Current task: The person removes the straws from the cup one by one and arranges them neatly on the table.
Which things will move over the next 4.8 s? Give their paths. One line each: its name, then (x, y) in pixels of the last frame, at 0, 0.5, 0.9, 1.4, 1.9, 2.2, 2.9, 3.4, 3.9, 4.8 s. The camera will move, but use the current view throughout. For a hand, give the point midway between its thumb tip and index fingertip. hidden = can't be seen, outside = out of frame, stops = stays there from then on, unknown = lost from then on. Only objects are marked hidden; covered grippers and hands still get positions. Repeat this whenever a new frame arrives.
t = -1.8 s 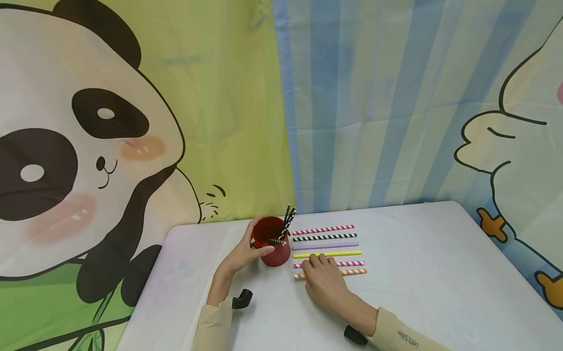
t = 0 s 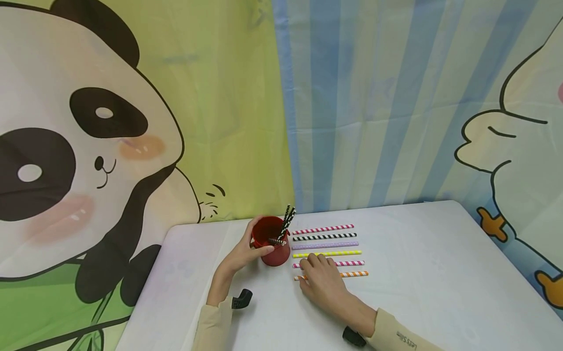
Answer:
black and white striped straw: (276, 242) (276, 242) (276, 242) (276, 242) (276, 242) (276, 242) (276, 242) (276, 240) (279, 238) (293, 233)
right hand: (301, 275) (293, 266) (290, 253) (283, 245) (281, 244) (278, 245) (280, 244) (282, 242) (285, 238) (298, 236)

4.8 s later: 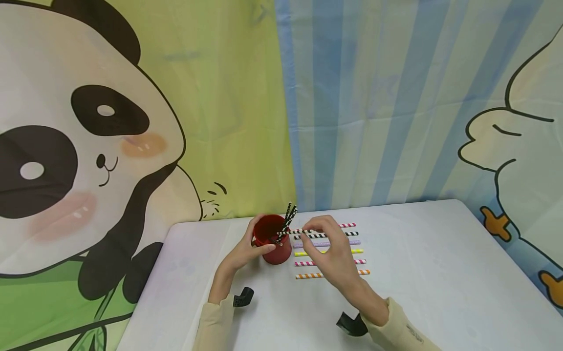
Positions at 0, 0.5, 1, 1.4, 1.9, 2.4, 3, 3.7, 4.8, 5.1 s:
black and white striped straw: (294, 232) (307, 230) (325, 228) (336, 228) (344, 228) (355, 227) (371, 226) (384, 224) (390, 224) (390, 224)
right hand: (300, 235) (312, 233) (323, 231) (326, 229) (331, 230) (339, 229) (353, 228) (363, 226) (369, 227) (369, 227)

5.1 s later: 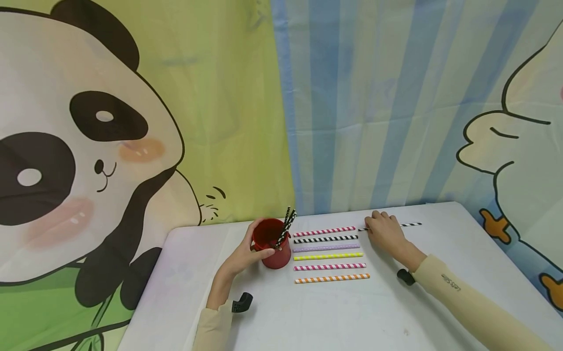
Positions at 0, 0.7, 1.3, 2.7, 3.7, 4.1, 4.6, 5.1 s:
right hand: (368, 230) (369, 229) (365, 229) (318, 244) (279, 250) stops

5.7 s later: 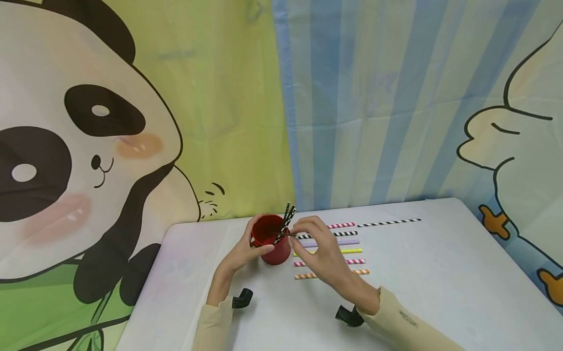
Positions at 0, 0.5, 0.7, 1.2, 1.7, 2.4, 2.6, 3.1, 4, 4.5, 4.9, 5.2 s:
black straw with fine white pattern: (286, 235) (299, 236) (305, 235) (321, 231) (341, 231) (365, 229) (370, 228) (387, 226) (392, 229) stops
right hand: (289, 239) (302, 241) (308, 241) (327, 237) (337, 235) (352, 234) (356, 233) (372, 231) stops

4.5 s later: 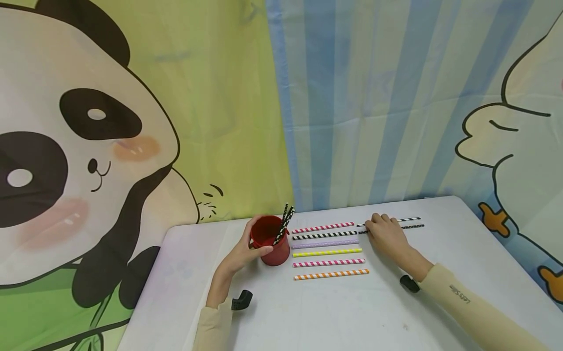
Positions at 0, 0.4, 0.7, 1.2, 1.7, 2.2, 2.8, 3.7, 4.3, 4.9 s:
right hand: (367, 231) (369, 231) (368, 230) (365, 230) (356, 235) (341, 245) (316, 245) (287, 231) stops

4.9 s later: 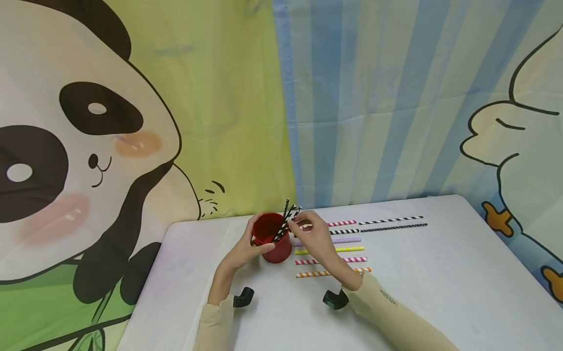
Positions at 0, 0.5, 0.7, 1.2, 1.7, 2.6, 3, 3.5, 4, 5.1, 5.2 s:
black straw with white dots: (288, 223) (289, 221) (290, 219) (293, 217) (298, 215) (315, 209) (320, 211) (334, 218) (346, 224) (373, 232) (376, 232)
right hand: (289, 224) (290, 221) (291, 219) (295, 216) (302, 212) (320, 207) (325, 207) (331, 213) (337, 220) (359, 234) (361, 234)

